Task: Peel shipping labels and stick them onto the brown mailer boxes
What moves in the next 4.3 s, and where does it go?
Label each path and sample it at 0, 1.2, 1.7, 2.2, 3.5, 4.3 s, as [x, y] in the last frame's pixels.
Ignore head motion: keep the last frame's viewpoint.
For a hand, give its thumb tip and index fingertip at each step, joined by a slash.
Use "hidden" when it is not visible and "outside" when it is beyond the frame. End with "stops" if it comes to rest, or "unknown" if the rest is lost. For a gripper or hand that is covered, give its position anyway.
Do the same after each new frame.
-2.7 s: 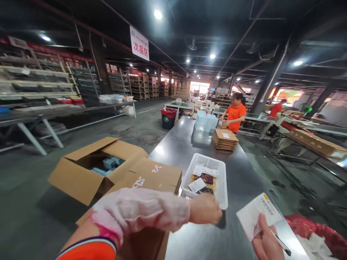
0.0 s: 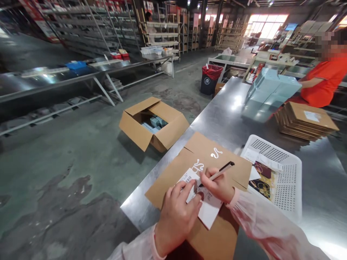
pen with black cap: [218, 174] [223, 173] [220, 173] [220, 171] [269, 180] hidden
strip of shipping labels: [203, 199] [203, 200] [203, 201] [204, 200] [197, 203] [197, 204]
left hand: [199, 201]/[201, 195] [199, 201]/[203, 194] [198, 201]/[202, 194] [198, 201]/[202, 194] [190, 204]/[198, 198] [186, 191]/[185, 171]
right hand: [200, 172]/[212, 183] [204, 169]/[215, 182] [203, 171]/[215, 182] [204, 169]/[214, 180] [256, 175]/[264, 178] [206, 218]/[210, 203]

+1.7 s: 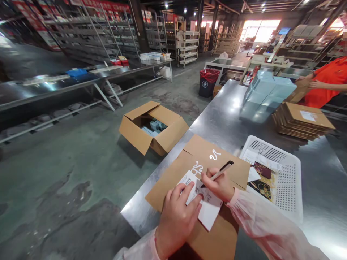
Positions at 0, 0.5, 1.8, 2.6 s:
pen with black cap: [218, 174] [219, 171] [268, 180] hidden
left hand: [198, 202]/[202, 195] [198, 202]/[202, 195] [190, 205]/[197, 200] [186, 193]/[184, 172]
right hand: [202, 172]/[213, 182] [202, 170]/[213, 181] [255, 175]/[263, 178] [206, 218]/[209, 204]

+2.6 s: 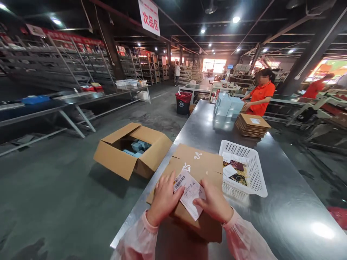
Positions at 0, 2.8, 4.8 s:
strip of shipping labels: [190, 194] outside outside
left hand: [180, 186]/[176, 172] outside outside
right hand: [197, 201]/[198, 189] outside outside

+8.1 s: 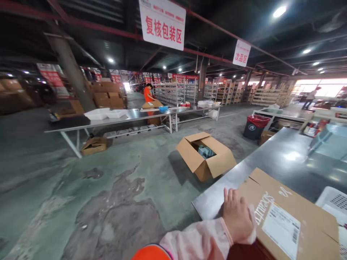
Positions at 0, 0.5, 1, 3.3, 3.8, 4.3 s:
strip of shipping labels: [252, 225] [269, 251] outside [250, 226] outside outside
flat brown mailer box: hidden [290, 225] [290, 225] [293, 248] outside hidden

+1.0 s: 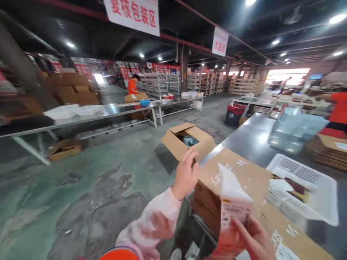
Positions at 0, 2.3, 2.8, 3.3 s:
strip of shipping labels: [233, 213] [213, 185] [220, 206] [231, 241]
flat brown mailer box: [239, 177] [240, 192] outside outside
white shipping label: hidden [235, 191] outside outside
left hand: [209, 170]/[208, 163] [215, 168]/[216, 170] unknown
right hand: [232, 217]/[227, 211] [256, 215]/[257, 204] outside [233, 228]/[230, 222]

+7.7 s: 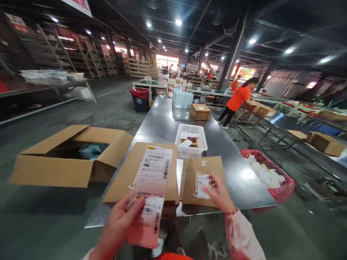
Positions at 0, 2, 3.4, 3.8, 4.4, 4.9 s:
strip of shipping labels: [150, 194] [133, 175] [141, 216] [119, 203] [140, 173] [170, 195]
flat brown mailer box: [144, 172] hidden [205, 182] [205, 182] [205, 182] hidden
flat brown mailer box: hidden hidden [129, 171] [129, 171] [186, 181] [209, 185]
white shipping label: hidden hidden [153, 173] [151, 172] [180, 181] [207, 189]
left hand: [147, 197]/[147, 191] [131, 162]/[139, 166] [141, 226]/[149, 220] [116, 196]/[126, 197] [135, 164]/[138, 167] [160, 204]/[163, 196]

